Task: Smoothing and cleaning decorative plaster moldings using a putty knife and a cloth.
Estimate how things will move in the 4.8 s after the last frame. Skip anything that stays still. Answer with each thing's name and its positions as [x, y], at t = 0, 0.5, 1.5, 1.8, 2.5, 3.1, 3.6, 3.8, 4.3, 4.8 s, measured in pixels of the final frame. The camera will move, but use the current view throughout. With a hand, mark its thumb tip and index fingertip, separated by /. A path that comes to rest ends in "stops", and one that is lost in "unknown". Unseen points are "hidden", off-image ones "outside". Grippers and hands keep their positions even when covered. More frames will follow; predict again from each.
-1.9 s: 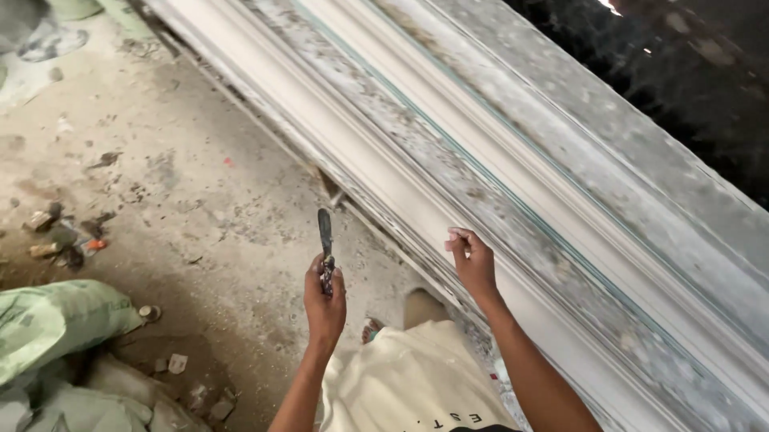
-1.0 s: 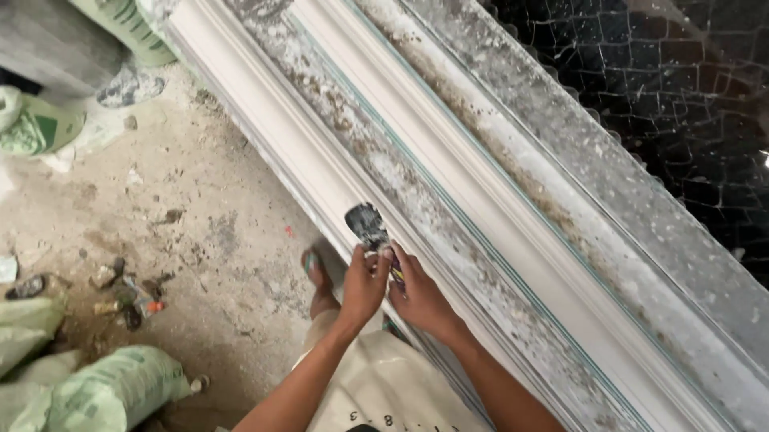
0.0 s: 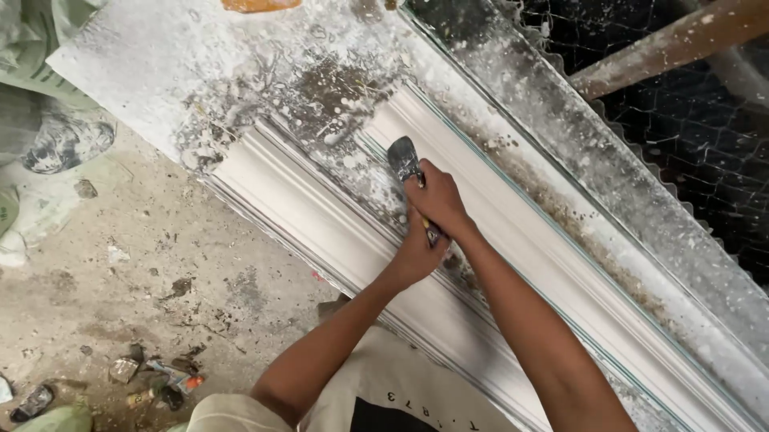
putty knife with purple and yellow handle: [412, 182] [402, 178] [380, 156] [393, 157] [360, 129] [373, 108] [421, 144] [458, 173] [526, 239] [597, 294]
left hand: [447, 236]/[418, 189] [446, 232]/[414, 197] [430, 202]/[404, 175] [434, 202]/[407, 178] [346, 143]/[334, 138] [358, 105]/[373, 99] [408, 144]/[417, 138] [445, 173]/[456, 168] [514, 240]/[526, 235] [589, 293]/[595, 288]
right hand: [409, 179]/[419, 180] [391, 169]/[408, 181] [376, 151]/[391, 159] [385, 153]/[398, 159] [488, 260]/[515, 247] [497, 256]/[518, 250] [497, 266]/[513, 259] [499, 273]/[516, 267] [500, 300]/[514, 297] [554, 347]/[565, 342]

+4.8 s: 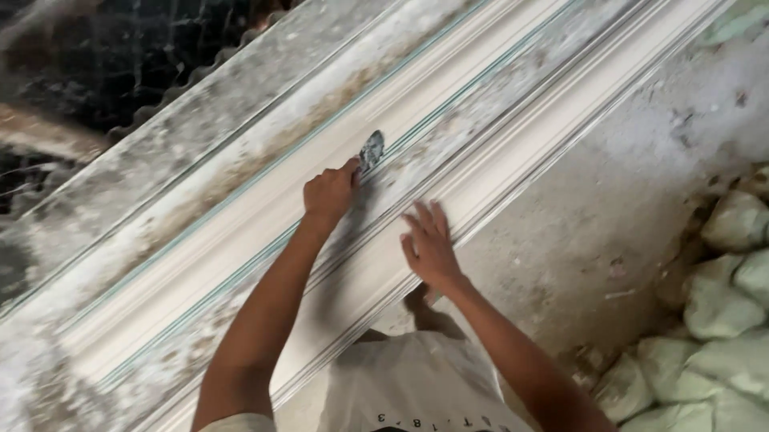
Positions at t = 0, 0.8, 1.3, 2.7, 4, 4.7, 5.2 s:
putty knife with purple and yellow handle: [364, 162] [494, 44] outside outside outside outside [621, 10]
left hand: [358, 175]/[358, 161] [489, 53]/[487, 38] outside outside [608, 10]/outside outside [609, 21]/[609, 8]
right hand: [404, 236]/[405, 217] [530, 134]/[531, 117] [661, 36]/[663, 21] outside outside outside outside

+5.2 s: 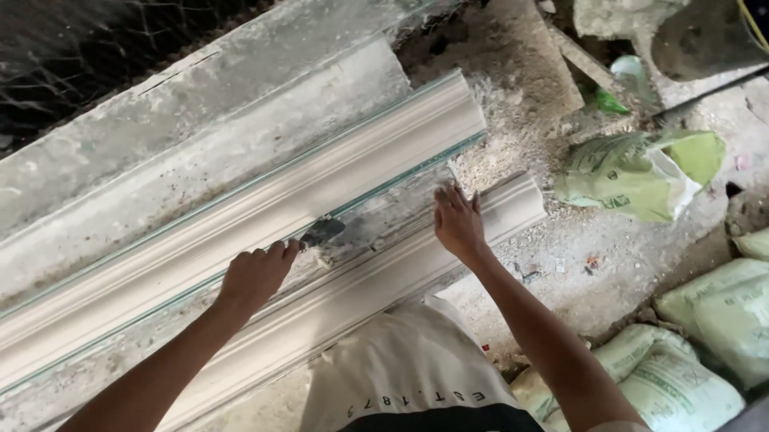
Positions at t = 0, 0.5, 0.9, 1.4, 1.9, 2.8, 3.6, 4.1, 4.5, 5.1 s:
putty knife with purple and yellow handle: [308, 240] [459, 154] [464, 163] [334, 242] [349, 243] [300, 273] [26, 391] outside outside outside
left hand: [282, 256]/[291, 236] [456, 168]/[456, 171] [457, 210]/[453, 185] [333, 275]/[304, 253] [345, 259]/[337, 250] [296, 284]/[286, 278] [14, 396]/[1, 387] outside outside outside
right hand: [438, 207]/[436, 192] [436, 217]/[438, 202] [447, 217]/[447, 199] [359, 249]/[342, 230] [369, 249]/[352, 235] [317, 280]/[305, 264] [26, 399]/[20, 383] outside outside outside

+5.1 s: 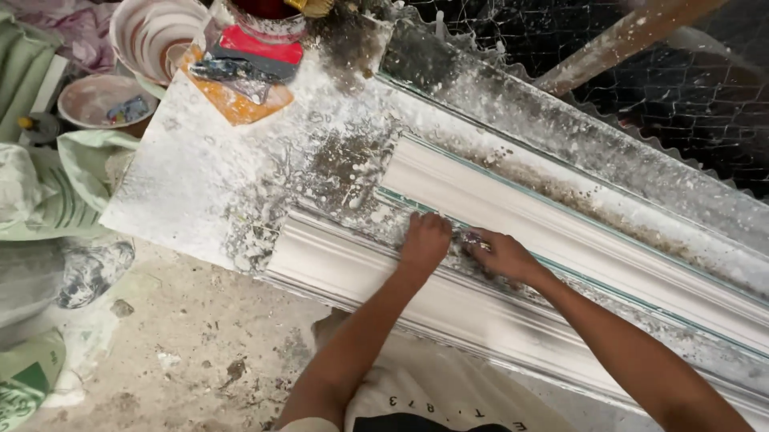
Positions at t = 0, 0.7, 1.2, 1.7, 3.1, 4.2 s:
putty knife with purple and yellow handle: [459, 234] [319, 173] [148, 142] [340, 163] [431, 188] [471, 173]
left hand: [440, 231]/[439, 222] [325, 185]/[338, 184] [172, 165]/[154, 148] [339, 194]/[348, 187] [413, 193]/[417, 175] [404, 194]/[394, 168]
right hand: [469, 246]/[464, 228] [333, 232]/[336, 183] [359, 241]/[356, 220] [387, 224]/[390, 198] [441, 202]/[443, 184] [475, 173]/[470, 173]

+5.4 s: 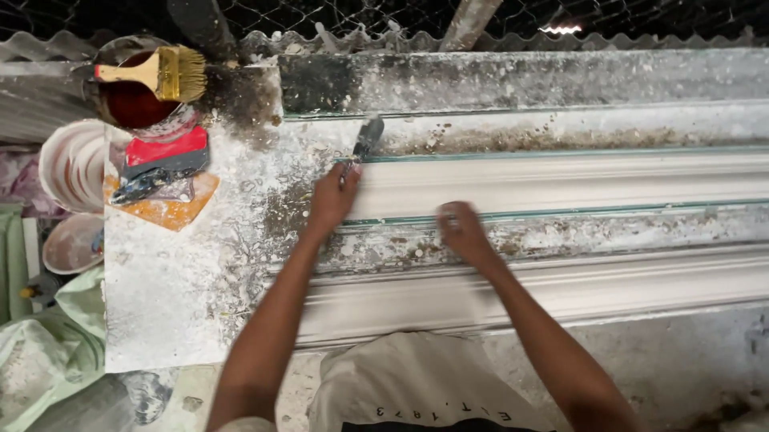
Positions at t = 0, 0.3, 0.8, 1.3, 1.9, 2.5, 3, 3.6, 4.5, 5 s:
putty knife with purple and yellow handle: [359, 152] [368, 159] [461, 153] [425, 154] [581, 155] [460, 172] [461, 171] [452, 190] [486, 239] [456, 230]
left hand: [358, 170]/[352, 176] [365, 166]/[356, 164] [457, 162]/[444, 160] [421, 159]/[408, 152] [573, 155]/[563, 154] [444, 164]/[440, 162] [453, 176]/[455, 163] [450, 206]/[436, 192] [484, 255]/[479, 247] [456, 248]/[449, 240]
right hand: [438, 219]/[440, 212] [520, 234]/[549, 214] [531, 239]/[567, 219] [543, 241]/[580, 224] [606, 242]/[615, 223] [618, 245]/[650, 231] [640, 246]/[659, 232] [581, 233]/[579, 219] [514, 218]/[501, 216] [518, 214]/[512, 215]

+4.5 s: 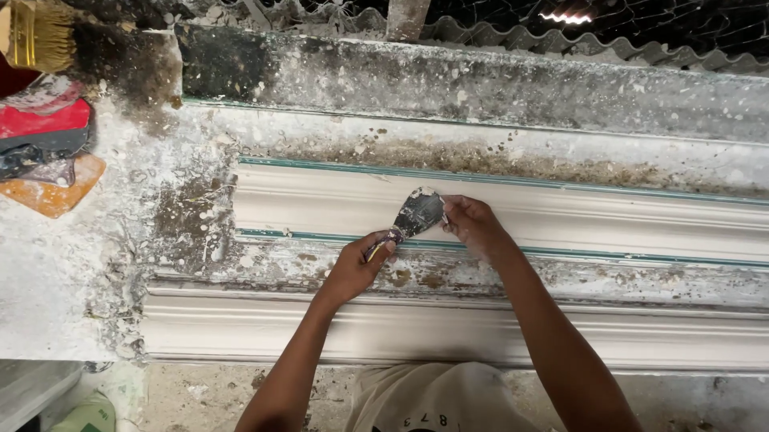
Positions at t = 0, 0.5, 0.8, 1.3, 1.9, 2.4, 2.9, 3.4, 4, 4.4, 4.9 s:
putty knife with purple and yellow handle: [401, 229] [372, 216] [306, 184] [304, 184] [300, 182] [302, 182] [304, 180] [344, 184] [354, 174] [365, 171] [549, 182]
left hand: [392, 246]/[396, 236] [365, 236]/[367, 226] [313, 205]/[308, 195] [310, 200]/[303, 191] [307, 198]/[300, 190] [309, 197]/[300, 189] [312, 197]/[303, 189] [322, 197]/[328, 178] [315, 184]/[338, 165] [324, 180]/[352, 160] [523, 187]/[527, 179]
right hand: [448, 208]/[437, 204] [454, 203]/[450, 203] [407, 190]/[404, 185] [370, 186]/[370, 180] [366, 193]/[360, 177] [362, 192]/[362, 177] [399, 191]/[399, 182] [498, 197]/[500, 187] [568, 239]/[602, 227] [569, 239]/[609, 227] [569, 238]/[611, 225]

